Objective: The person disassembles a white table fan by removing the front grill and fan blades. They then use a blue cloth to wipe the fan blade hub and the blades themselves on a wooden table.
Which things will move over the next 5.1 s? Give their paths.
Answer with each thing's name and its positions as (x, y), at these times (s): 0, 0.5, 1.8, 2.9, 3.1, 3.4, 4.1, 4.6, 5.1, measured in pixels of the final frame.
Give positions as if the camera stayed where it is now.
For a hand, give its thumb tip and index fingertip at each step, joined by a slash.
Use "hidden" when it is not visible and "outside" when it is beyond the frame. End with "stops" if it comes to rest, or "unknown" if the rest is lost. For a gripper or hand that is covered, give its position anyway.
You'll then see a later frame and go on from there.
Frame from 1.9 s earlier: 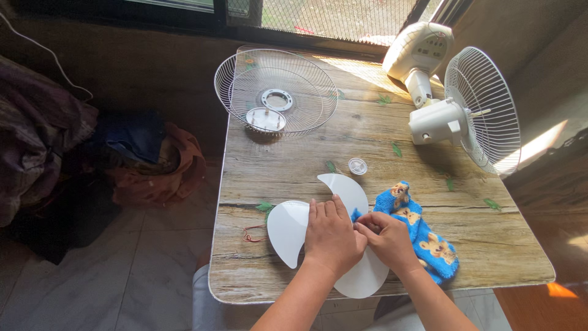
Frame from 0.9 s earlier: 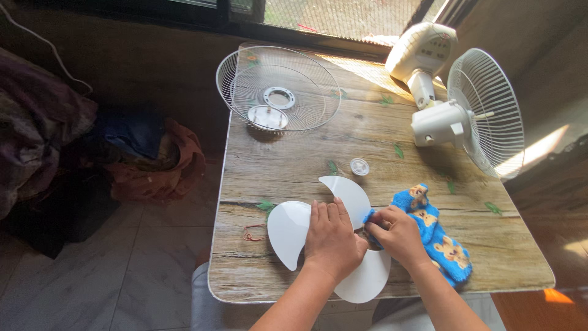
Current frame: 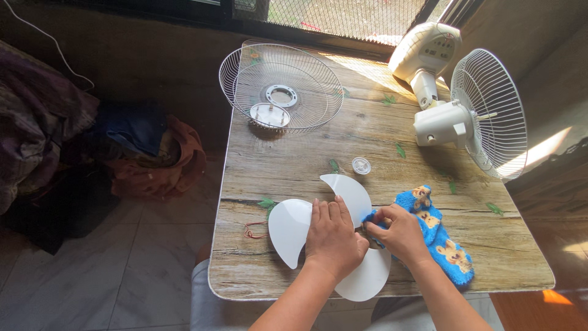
blue cloth with bear print: (435, 234) (434, 233) (414, 228) (401, 211) (390, 202) (385, 193) (387, 203) (411, 247) (408, 244)
right hand: (367, 224)/(376, 220) (368, 223)/(377, 221) (369, 244)/(359, 228) (371, 215)/(353, 208) (355, 201)/(338, 193) (345, 188)/(335, 179) (341, 186)/(336, 185) (379, 220)/(372, 206) (374, 207)/(366, 197)

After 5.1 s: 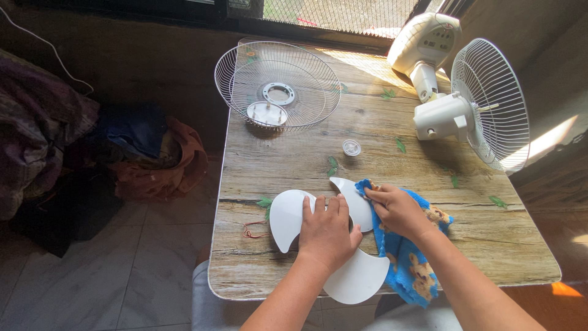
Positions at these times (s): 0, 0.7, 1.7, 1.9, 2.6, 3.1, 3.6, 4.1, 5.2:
blue cloth with bear print: (407, 241) (399, 244) (382, 231) (381, 232) (385, 229) (389, 235) (409, 255) (409, 260) (414, 254)
right hand: (373, 204)/(365, 194) (368, 205)/(353, 192) (352, 188)/(335, 182) (352, 190)/(336, 185) (370, 190)/(351, 182) (360, 194)/(342, 183) (383, 222)/(374, 204) (391, 237)/(375, 224) (392, 221)/(380, 205)

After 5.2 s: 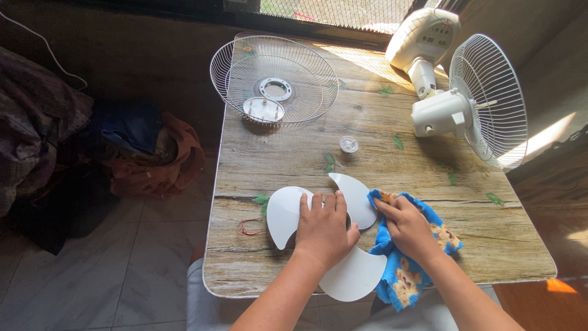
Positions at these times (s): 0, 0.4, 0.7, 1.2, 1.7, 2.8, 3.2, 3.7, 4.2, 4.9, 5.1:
blue cloth with bear print: (409, 250) (407, 254) (409, 262) (410, 256) (413, 262) (389, 255) (391, 253) (404, 263) (390, 260) (385, 264) (393, 267)
white three-blade fan propeller: (327, 231) (327, 231) (327, 233) (332, 232) (315, 204) stops
left hand: (355, 228)/(337, 192) (355, 227)/(336, 193) (355, 228)/(336, 192) (353, 220)/(336, 189) (345, 200)/(324, 169) (340, 185)/(324, 173) (339, 186)/(324, 174) (341, 193)/(323, 173) stops
right hand: (388, 217)/(375, 202) (382, 221)/(372, 205) (387, 231)/(375, 213) (382, 215)/(373, 199) (396, 222)/(393, 208) (346, 238)/(344, 209) (342, 258)/(328, 231) (364, 235)/(363, 217) (351, 226)/(348, 213) (342, 247)/(338, 232) (359, 249)/(357, 236)

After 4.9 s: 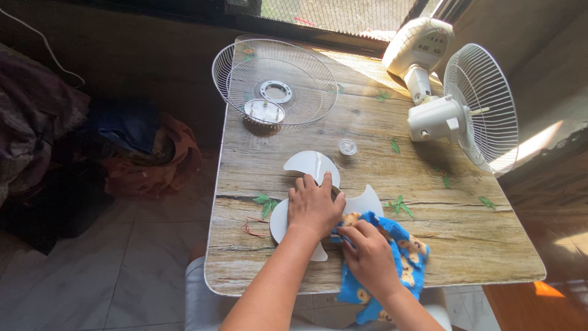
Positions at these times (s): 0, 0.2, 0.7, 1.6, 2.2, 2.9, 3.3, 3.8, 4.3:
blue cloth with bear print: (386, 262) (394, 266) (399, 233) (391, 224) (415, 220) (432, 233) (369, 221) (392, 238) (387, 267)
left hand: (343, 196)/(326, 173) (344, 196)/(327, 173) (344, 198)/(327, 174) (344, 198)/(326, 173) (345, 198)/(328, 174) (353, 163)/(378, 163) (352, 181)/(377, 175) (363, 218)/(385, 214) (373, 243)/(403, 253)
right hand: (344, 245)/(340, 231) (360, 248)/(358, 235) (370, 202)/(366, 190) (357, 207)/(359, 184) (380, 204)/(383, 182) (468, 198)/(439, 187) (372, 227)/(356, 195) (407, 185)/(374, 176) (392, 192)/(373, 189)

